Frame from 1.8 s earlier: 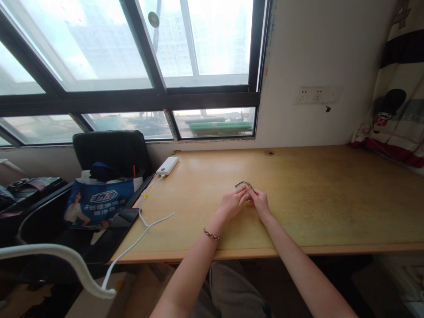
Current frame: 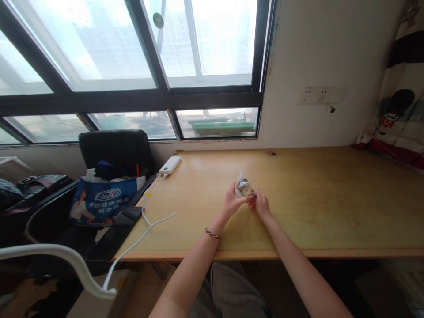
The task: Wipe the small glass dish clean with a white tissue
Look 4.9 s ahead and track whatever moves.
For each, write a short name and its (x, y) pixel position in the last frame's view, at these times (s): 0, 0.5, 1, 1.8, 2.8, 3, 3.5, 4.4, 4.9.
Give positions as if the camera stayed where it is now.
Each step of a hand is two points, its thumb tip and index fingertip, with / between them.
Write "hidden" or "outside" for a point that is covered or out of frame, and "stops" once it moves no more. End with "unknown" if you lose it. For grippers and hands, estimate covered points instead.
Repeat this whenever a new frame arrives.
small glass dish: (247, 189) (247, 190) (254, 190) (250, 191) (256, 187) (256, 187) (255, 189) (250, 192) (249, 191)
white tissue: (239, 185) (241, 187) (251, 188) (245, 188) (255, 189) (245, 185) (257, 191) (255, 191) (237, 183)
left hand: (252, 196)/(245, 183) (238, 186)/(245, 187) (247, 193)/(252, 187) (241, 192)/(246, 184) (251, 201)/(256, 193) (246, 197)/(251, 189) (256, 204)/(261, 195) (256, 203)/(260, 193) (240, 192)/(243, 184)
right hand: (257, 189)/(247, 197) (254, 191)/(251, 194) (262, 186)/(255, 183) (258, 187)/(255, 185) (266, 186)/(265, 186) (265, 186)/(264, 184) (264, 186)/(263, 187) (259, 187)/(255, 188) (258, 188)/(255, 186)

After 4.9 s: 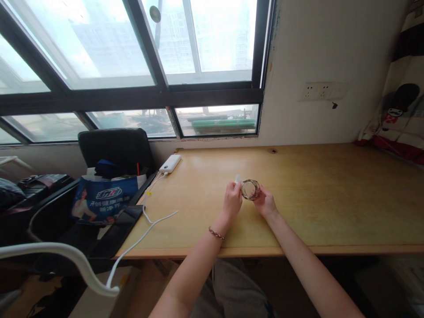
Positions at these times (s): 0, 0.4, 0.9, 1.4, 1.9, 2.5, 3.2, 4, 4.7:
small glass dish: (250, 189) (252, 190) (256, 186) (249, 190) (255, 186) (257, 184) (252, 187) (246, 188) (301, 165)
white tissue: (238, 181) (245, 181) (247, 187) (250, 186) (251, 186) (256, 183) (245, 200) (244, 196) (244, 192)
left hand: (241, 190)/(244, 182) (247, 195)/(251, 186) (249, 197)/(253, 193) (250, 197)/(255, 188) (250, 196)/(255, 191) (251, 198)/(257, 190) (246, 187)/(251, 192) unknown
right hand: (259, 186)/(256, 184) (259, 186)/(256, 184) (266, 184)/(265, 185) (258, 186)/(255, 185) (263, 184)/(261, 184) (266, 183)/(266, 185) (248, 196)/(249, 195) (245, 199)/(244, 195) (297, 169)/(300, 168)

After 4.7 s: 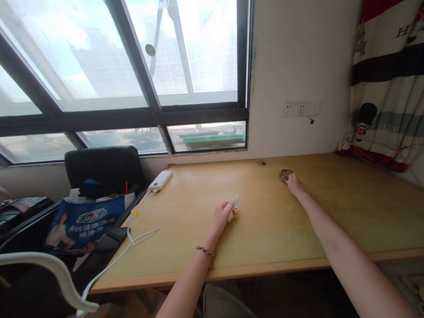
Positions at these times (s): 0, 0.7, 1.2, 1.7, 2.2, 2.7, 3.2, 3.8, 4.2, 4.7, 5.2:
white tissue: (233, 207) (233, 206) (231, 203) (236, 204) (236, 204) (234, 203) (238, 204) (245, 202) (238, 203) (240, 205) (232, 208)
left hand: (234, 204)/(236, 205) (233, 203)/(236, 206) (228, 200)/(233, 202) (228, 202)/(233, 202) (230, 205)/(232, 204) (224, 202)/(230, 202) (240, 216)/(238, 203) (240, 218)/(236, 201) (238, 211)/(240, 208) (235, 212)/(233, 205) (227, 207)/(227, 203)
right hand: (285, 181)/(287, 179) (286, 179)/(288, 176) (259, 188)/(260, 184) (244, 202)/(244, 201) (246, 204)/(246, 200) (241, 208)/(241, 202) (242, 207)/(242, 203) (251, 205)/(251, 203) (242, 207)/(244, 201) stops

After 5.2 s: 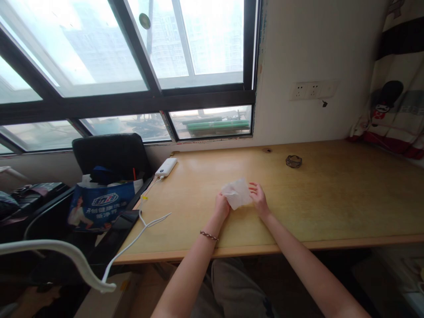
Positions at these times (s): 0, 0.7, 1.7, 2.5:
white tissue: (237, 193) (240, 197) (242, 201) (239, 193)
left hand: (233, 193)/(232, 188) (232, 189)/(236, 188) (234, 191)/(236, 197) (227, 187)/(233, 188)

